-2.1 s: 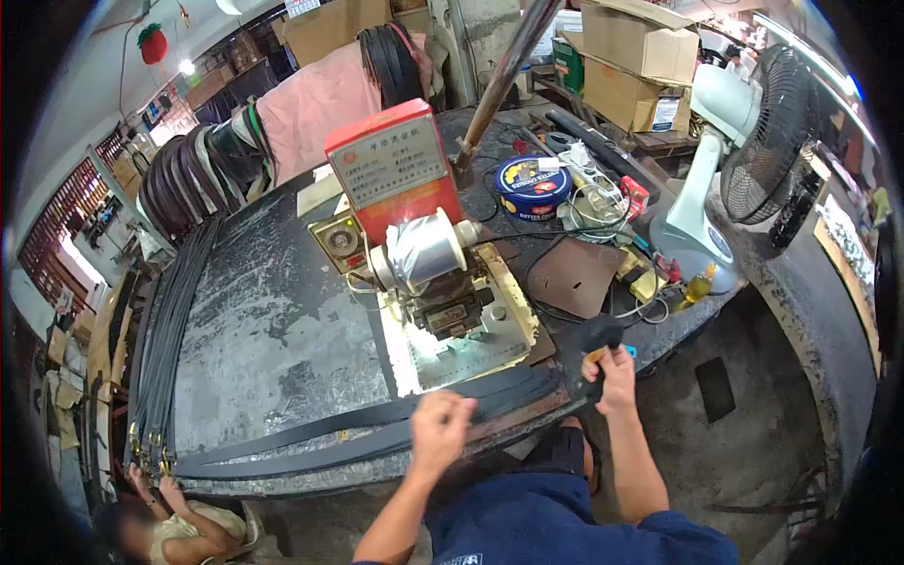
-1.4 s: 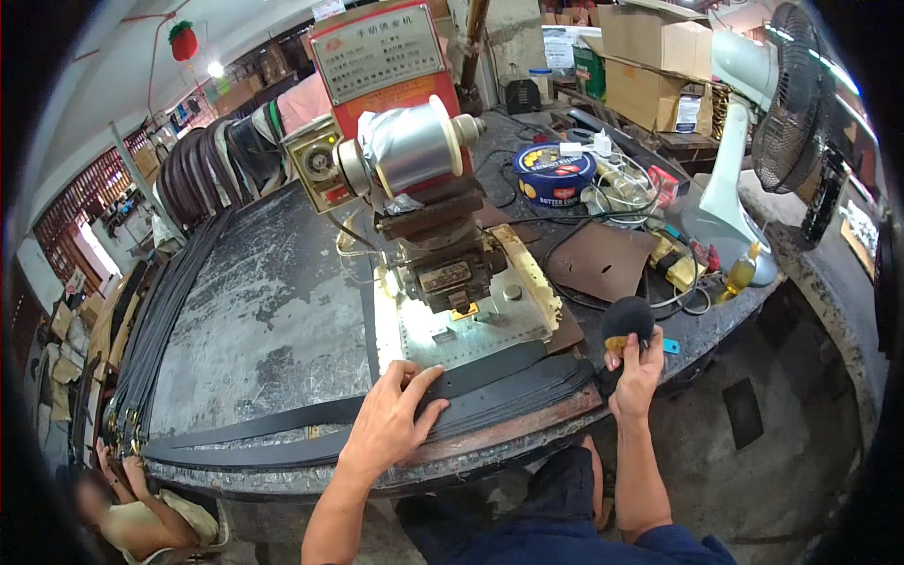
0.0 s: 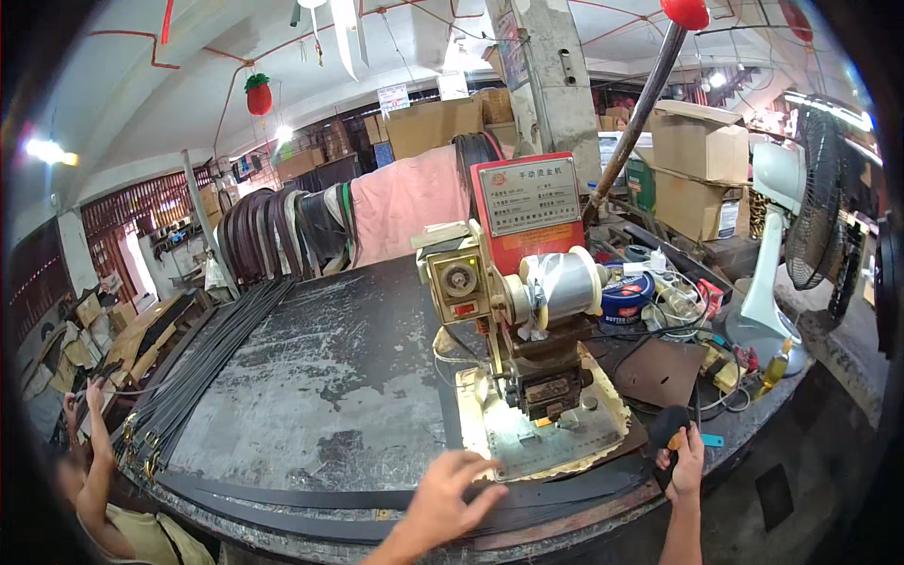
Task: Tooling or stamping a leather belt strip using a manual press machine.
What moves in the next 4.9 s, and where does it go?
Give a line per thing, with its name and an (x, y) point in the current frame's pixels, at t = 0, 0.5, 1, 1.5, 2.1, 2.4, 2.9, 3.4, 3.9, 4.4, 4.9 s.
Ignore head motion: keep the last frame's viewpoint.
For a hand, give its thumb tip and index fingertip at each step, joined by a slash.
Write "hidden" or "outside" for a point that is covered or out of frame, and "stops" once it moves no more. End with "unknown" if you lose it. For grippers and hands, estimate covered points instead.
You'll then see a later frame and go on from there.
left hand: (503, 490)/(494, 463) (455, 308)/(460, 262) (453, 306)/(461, 258) (444, 309)/(448, 260) (440, 317)/(439, 273) (444, 341)/(441, 308) (534, 429)/(470, 366) (528, 419)/(469, 359) stops

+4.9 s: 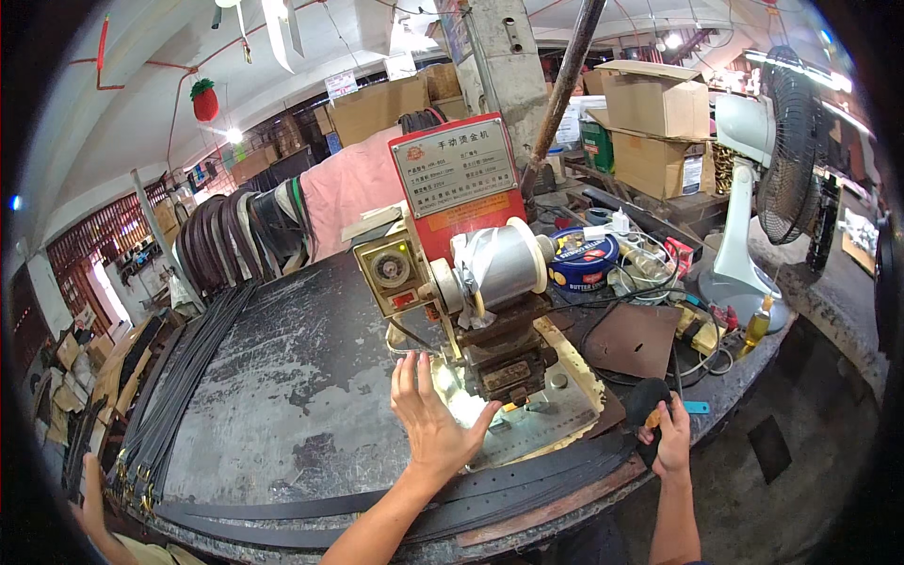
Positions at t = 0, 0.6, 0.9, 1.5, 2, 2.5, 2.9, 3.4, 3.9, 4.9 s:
black buffing pad with wooden handle: (648, 404) (648, 403) (648, 401) (645, 404) (633, 415) (572, 458) (582, 457) (560, 467) (561, 457) (598, 443)
black leather belt strip: (353, 503) (353, 503) (353, 503) (353, 503) (392, 496) (399, 501) (402, 500) (407, 498) stops
left hand: (492, 406)/(420, 355) (465, 391)/(399, 342) (378, 311)/(352, 276) (438, 354)/(373, 297) (503, 480)/(494, 448) (513, 505)/(505, 476) (515, 504)/(504, 478) (513, 502)/(504, 476) (511, 504)/(502, 478) (504, 502)/(494, 477)
right hand: (661, 400)/(659, 401) (661, 401)/(660, 402) (660, 398)/(659, 395) (661, 403)/(659, 404) (643, 409)/(640, 402) (578, 452)/(586, 448) (586, 459)/(603, 456) (563, 462)/(580, 463) (563, 451)/(578, 453) (609, 436)/(616, 442)

